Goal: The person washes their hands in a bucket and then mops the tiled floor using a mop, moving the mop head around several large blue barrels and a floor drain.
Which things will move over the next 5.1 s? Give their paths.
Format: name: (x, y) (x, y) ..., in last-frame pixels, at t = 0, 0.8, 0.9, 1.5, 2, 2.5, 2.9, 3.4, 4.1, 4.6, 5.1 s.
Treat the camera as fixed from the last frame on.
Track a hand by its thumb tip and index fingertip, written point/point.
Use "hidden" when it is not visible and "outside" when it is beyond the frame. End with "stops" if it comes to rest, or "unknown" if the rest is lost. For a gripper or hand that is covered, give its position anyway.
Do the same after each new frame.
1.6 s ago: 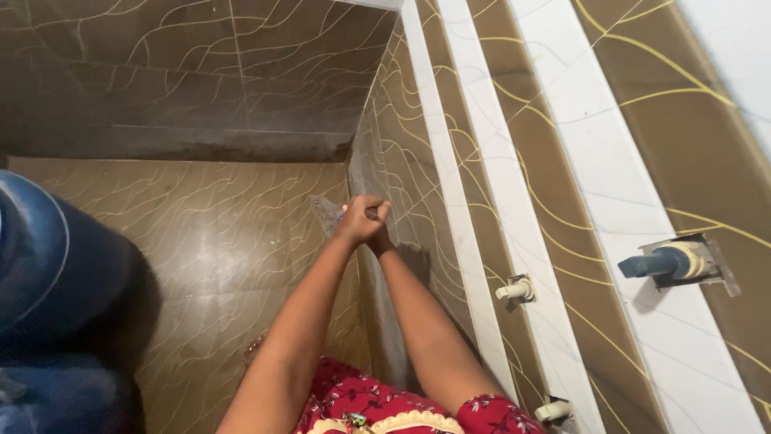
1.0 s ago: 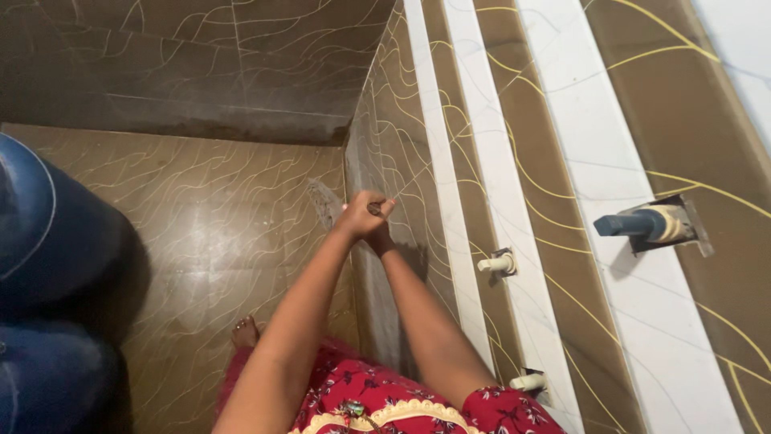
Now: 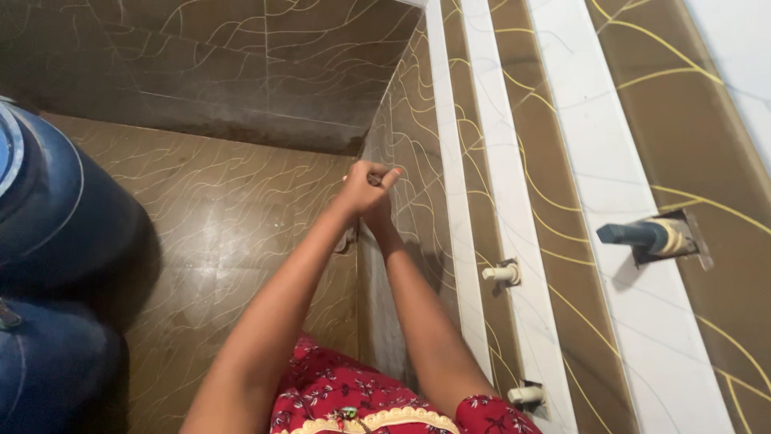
string mop with blue socket: (360, 207) (344, 208) (340, 206) (348, 237) (339, 253) (324, 219) (305, 214) (307, 220) (293, 247) (285, 251) (267, 261)
left hand: (397, 174)/(387, 185) (372, 190)/(359, 199) (371, 195)/(359, 204) (389, 222)/(382, 226) (367, 231)/(352, 239) (352, 189)/(344, 199) (343, 194)/(333, 198) (339, 189)/(328, 203) (328, 235)/(315, 244) (315, 237)/(296, 248) (289, 236)/(275, 247)
right hand: (350, 184)/(353, 169) (323, 182)/(321, 178) (327, 180)/(323, 177) (324, 218)/(335, 203) (312, 235)/(310, 218) (307, 184)/(289, 188) (311, 187)/(287, 183) (278, 203)/(280, 192) (257, 239)/(254, 227) (253, 242)/(244, 241) (238, 251)/(239, 246)

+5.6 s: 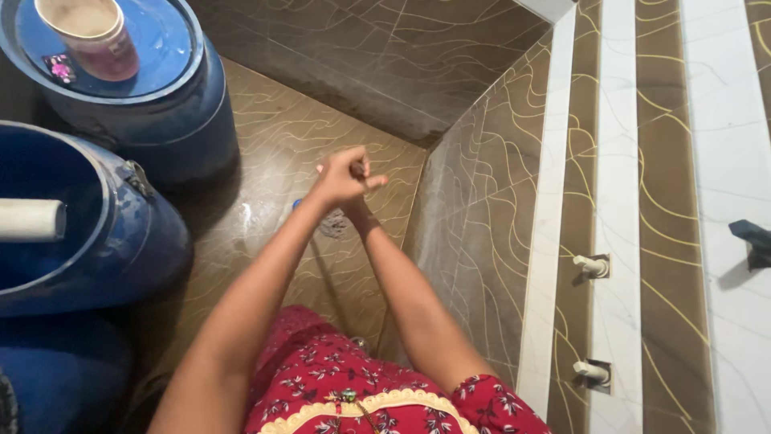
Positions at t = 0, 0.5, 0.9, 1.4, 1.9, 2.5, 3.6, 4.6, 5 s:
string mop with blue socket: (334, 199) (329, 205) (339, 218) (331, 237) (289, 223) (276, 221) (314, 248) (242, 206) (232, 202)
left hand: (384, 177)/(358, 180) (370, 174)/(355, 190) (372, 191)/(349, 205) (368, 217)/(346, 231) (328, 177)/(298, 197) (295, 181)/(289, 197) (347, 208)/(327, 224) (276, 169)/(258, 187) (270, 183)/(262, 199)
right hand: (309, 170)/(317, 158) (308, 178)/(326, 170) (305, 199)/(313, 196) (299, 227)/(303, 224) (266, 188)/(275, 170) (244, 199)/(247, 197) (285, 239)/(282, 225) (208, 178)/(227, 177) (198, 198)/(212, 200)

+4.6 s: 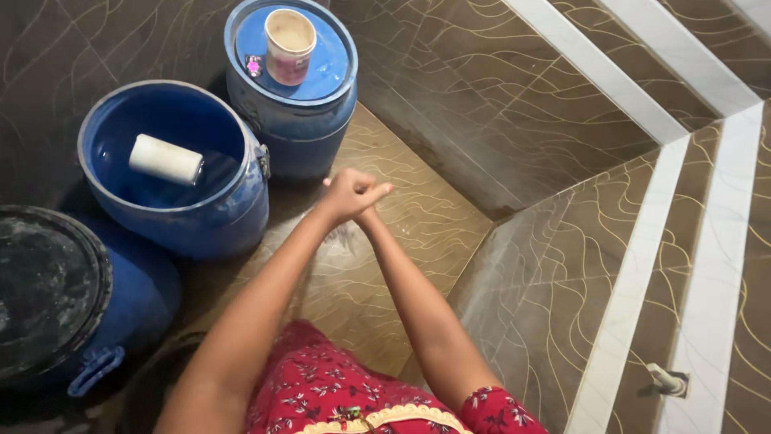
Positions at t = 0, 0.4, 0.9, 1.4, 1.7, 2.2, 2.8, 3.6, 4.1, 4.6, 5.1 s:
string mop with blue socket: (343, 210) (335, 204) (338, 219) (344, 241) (348, 250) (322, 213) (309, 210) (314, 244) (331, 253) (332, 268) (302, 245)
left hand: (388, 190)/(366, 199) (372, 199)/(358, 210) (370, 203)/(353, 216) (380, 219)/(358, 231) (385, 234)/(364, 243) (385, 216)/(361, 227) (355, 213)/(343, 221) (364, 236)/(348, 243) (377, 243)/(358, 250) (375, 226)/(358, 236) (354, 240)/(340, 248)
right hand: (324, 180)/(336, 184) (312, 192)/(320, 197) (317, 201)/(317, 203) (321, 223)/(329, 210) (320, 231)/(325, 226) (303, 186)/(315, 202) (287, 201)/(306, 212) (301, 232)/(305, 232) (316, 252)/(317, 236) (306, 234)/(309, 224) (273, 224)/(291, 233)

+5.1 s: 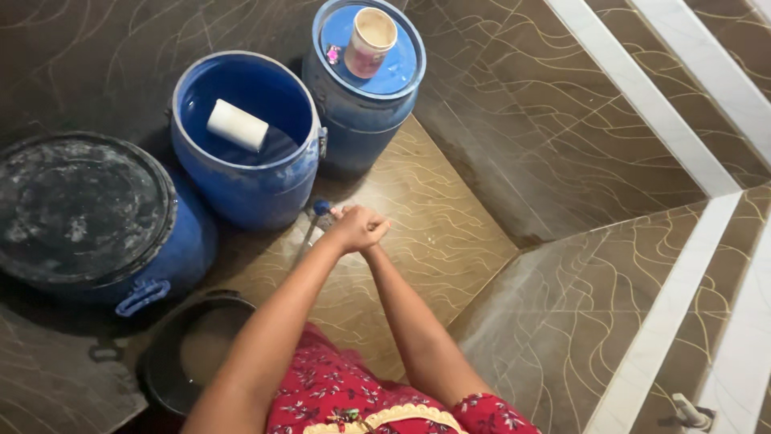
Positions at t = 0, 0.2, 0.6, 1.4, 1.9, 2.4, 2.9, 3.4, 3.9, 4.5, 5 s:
string mop with blue socket: (340, 217) (331, 211) (327, 216) (345, 241) (331, 253) (319, 238) (309, 244) (303, 252) (322, 273) (330, 244) (328, 255)
left hand: (388, 221)/(373, 227) (385, 209)/(365, 215) (374, 212)/(357, 218) (383, 225)/(366, 227) (380, 209)/(360, 216) (369, 236)/(353, 245) (372, 236)/(351, 245) (367, 250)/(344, 252) (368, 250)/(341, 252) (385, 218)/(366, 220) (365, 232)/(353, 245)
right hand: (319, 192)/(332, 204) (321, 188)/(329, 200) (309, 199)/(317, 198) (324, 225)/(326, 209) (310, 216)/(323, 213) (292, 226)/(317, 233) (289, 226)/(317, 241) (285, 236)/(291, 235) (303, 250)/(304, 226) (325, 208)/(336, 208) (313, 232)/(323, 234)

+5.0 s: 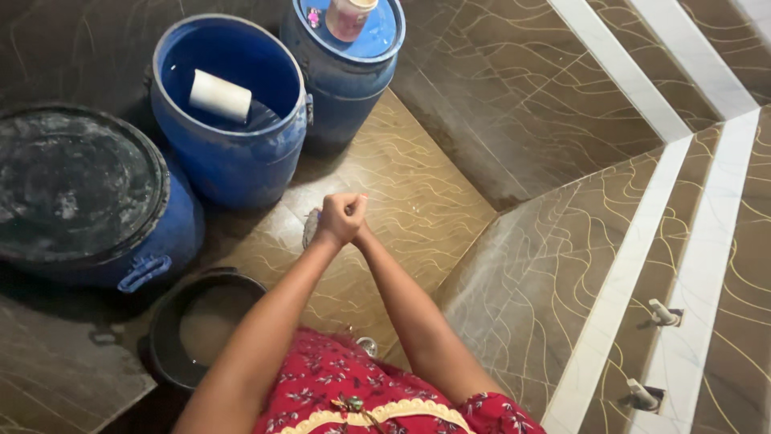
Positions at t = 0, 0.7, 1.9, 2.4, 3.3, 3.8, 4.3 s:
string mop with blue socket: (329, 221) (338, 222) (381, 198) (346, 218) (348, 249) (357, 270) (383, 245)
left hand: (364, 195)/(353, 210) (381, 202)/(369, 214) (426, 186)/(393, 196) (387, 199)/(373, 210) (390, 230)/(373, 241) (395, 236)/(376, 247) (436, 212)/(411, 223)
right hand: (312, 199)/(322, 201) (320, 205)/(338, 206) (350, 185)/(365, 178) (340, 200)/(347, 203) (340, 237)/(345, 225) (342, 246)/(348, 230) (374, 214)/(387, 198)

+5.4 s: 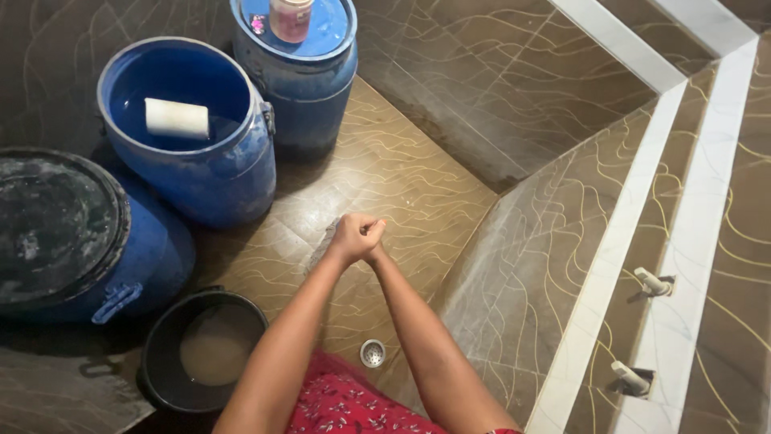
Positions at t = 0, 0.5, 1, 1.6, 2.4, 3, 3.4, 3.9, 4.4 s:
string mop with blue socket: (343, 237) (345, 232) (343, 251) (348, 267) (373, 274) (385, 268) (382, 272) (385, 289) (404, 276)
left hand: (383, 221)/(368, 233) (392, 230)/(379, 240) (391, 258)/(377, 265) (397, 250)/(376, 259) (414, 260)/(401, 271) (429, 261)/(415, 272) (428, 259)/(414, 269) (440, 261)/(422, 268) (440, 271)/(427, 279)
right hand: (343, 209)/(341, 209) (340, 220)/(342, 219) (341, 245)/(341, 242) (343, 248)/(350, 234) (373, 244)/(373, 232) (374, 249)/(379, 249) (377, 253)/(380, 248) (382, 256)/(391, 239) (423, 249)/(403, 251)

